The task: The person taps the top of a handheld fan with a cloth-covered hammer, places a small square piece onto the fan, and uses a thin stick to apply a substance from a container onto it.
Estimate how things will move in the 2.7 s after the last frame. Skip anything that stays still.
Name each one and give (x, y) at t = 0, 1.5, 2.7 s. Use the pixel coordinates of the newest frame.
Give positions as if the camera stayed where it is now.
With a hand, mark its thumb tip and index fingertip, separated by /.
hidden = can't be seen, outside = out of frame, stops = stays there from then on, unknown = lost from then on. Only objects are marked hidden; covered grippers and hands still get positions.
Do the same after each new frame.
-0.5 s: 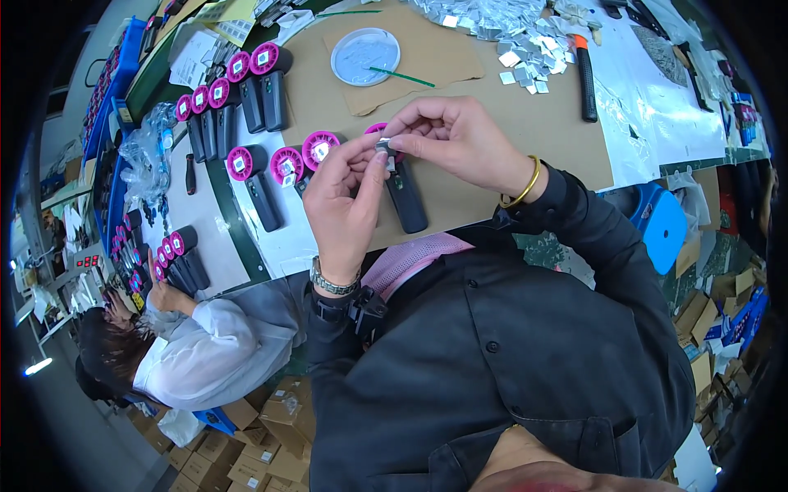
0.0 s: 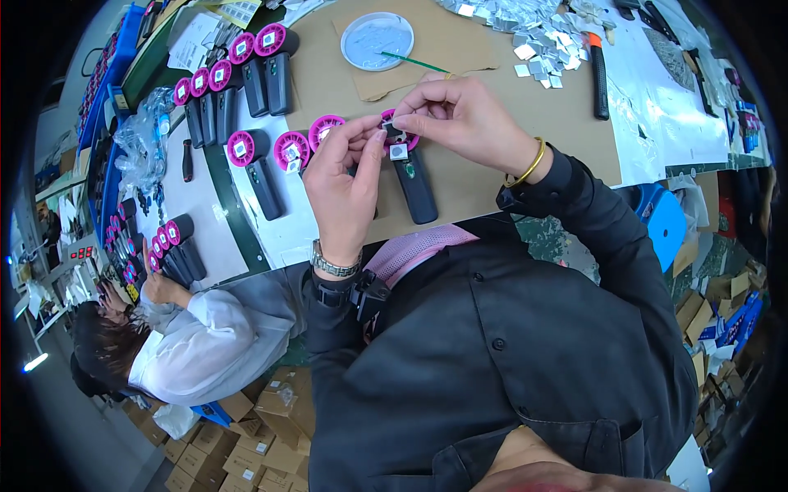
left hand: (381, 136)/(377, 121) (393, 168)/(375, 106) (373, 144)/(364, 123)

